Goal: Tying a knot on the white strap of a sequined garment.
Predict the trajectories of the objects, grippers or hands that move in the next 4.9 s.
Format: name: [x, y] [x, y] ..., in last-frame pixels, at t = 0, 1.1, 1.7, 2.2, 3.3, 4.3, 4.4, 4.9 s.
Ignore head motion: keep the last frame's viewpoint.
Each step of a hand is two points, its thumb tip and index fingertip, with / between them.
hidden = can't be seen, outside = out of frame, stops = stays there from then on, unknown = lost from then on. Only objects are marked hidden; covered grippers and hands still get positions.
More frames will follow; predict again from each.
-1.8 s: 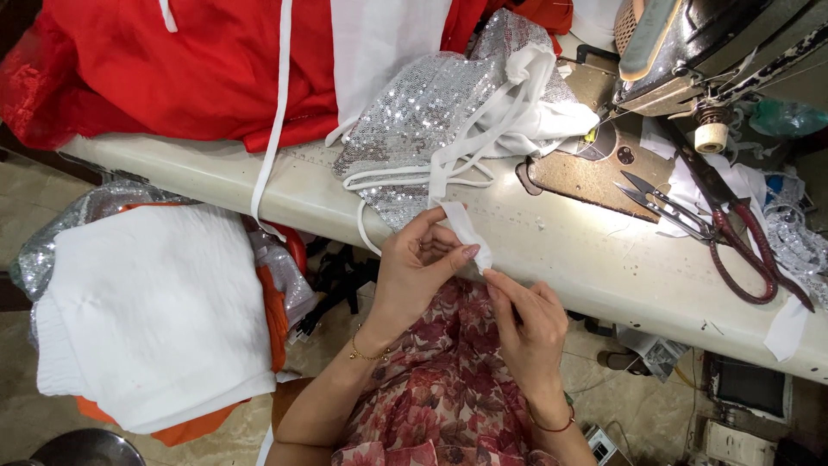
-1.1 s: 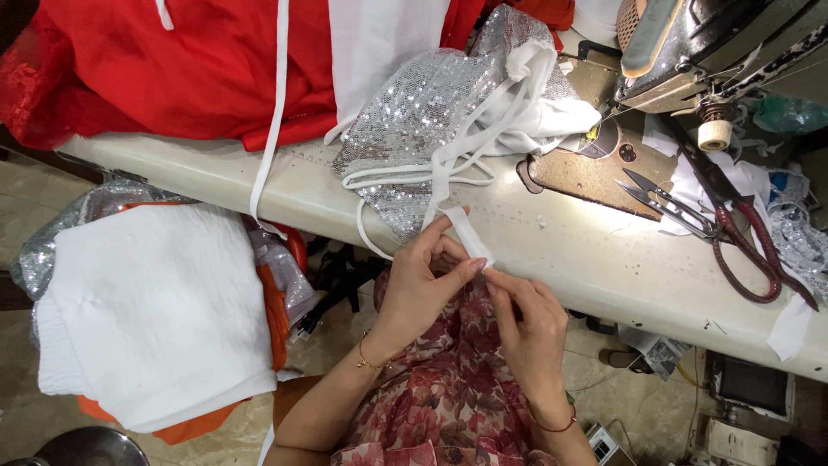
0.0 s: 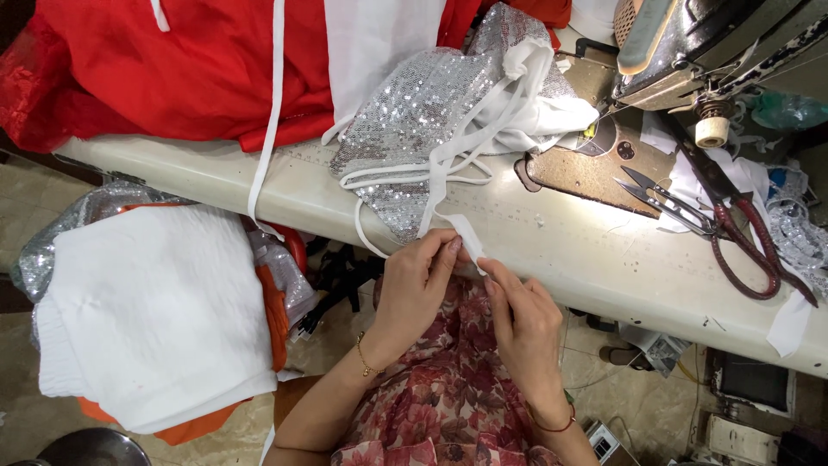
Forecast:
white fabric strap of sequined garment: [455, 221] [439, 205] [438, 204] [438, 202] [434, 198] [428, 205] stops
left hand: [457, 242]/[460, 239] [462, 246]/[458, 232] [457, 244]/[454, 238] [455, 241]/[450, 240] [457, 245]/[454, 239] [449, 257]/[445, 244] [449, 256]/[445, 242] [454, 261]/[448, 247]

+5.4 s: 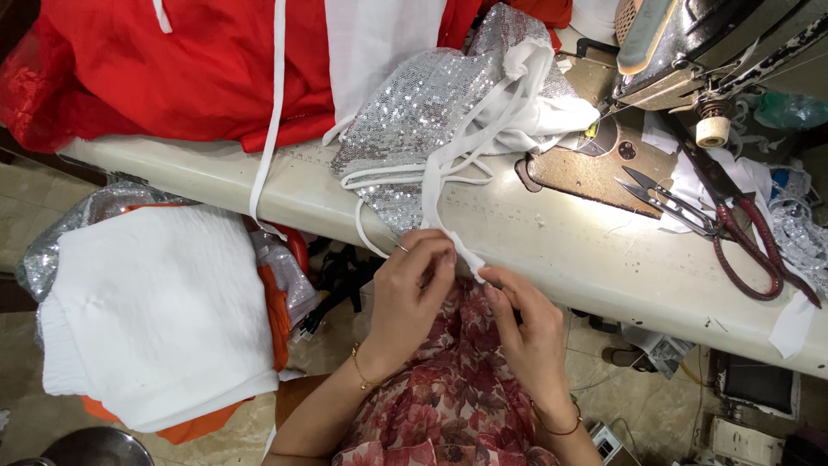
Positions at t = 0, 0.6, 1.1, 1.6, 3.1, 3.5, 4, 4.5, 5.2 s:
white fabric strap of sequined garment: [431, 205] [430, 205] [429, 205] [429, 203] [429, 213] [432, 207] [446, 213] [447, 212] [439, 208]
left hand: [454, 260]/[449, 251] [440, 245]/[445, 240] [438, 244]/[440, 240] [454, 248]/[444, 241] [436, 261]/[430, 256] [450, 261]/[441, 262] [457, 258]/[465, 249] [452, 251]/[456, 233] [446, 249]/[450, 253]
right hand: [491, 287]/[489, 269] [484, 293]/[481, 271] [483, 294]/[479, 272] [486, 292]/[482, 269] [473, 293]/[470, 275] [480, 296]/[475, 279] [491, 300]/[480, 288] stops

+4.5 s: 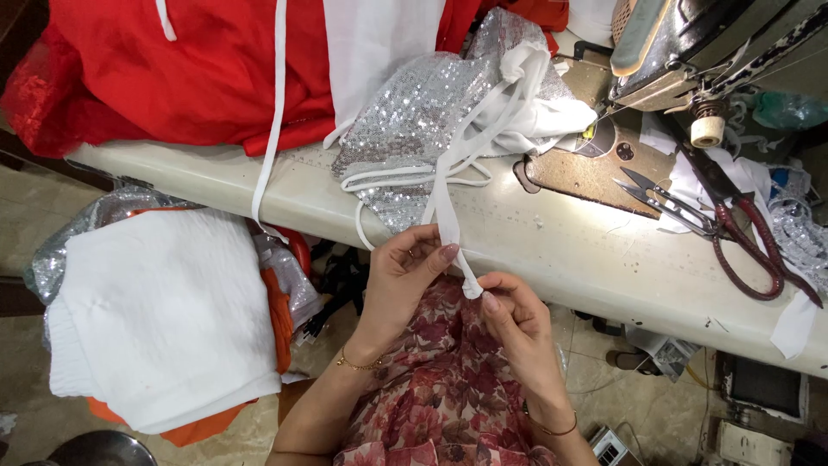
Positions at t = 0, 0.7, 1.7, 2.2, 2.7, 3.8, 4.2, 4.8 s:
white fabric strap of sequined garment: [445, 211] [438, 207] [466, 209] [462, 208] [456, 206] stops
left hand: [450, 249]/[454, 232] [444, 247]/[448, 251] [471, 262]/[455, 268] [469, 254]/[456, 267] [460, 250]/[461, 226] [456, 248]/[459, 250] [459, 253]/[460, 257] [467, 256]/[471, 262]

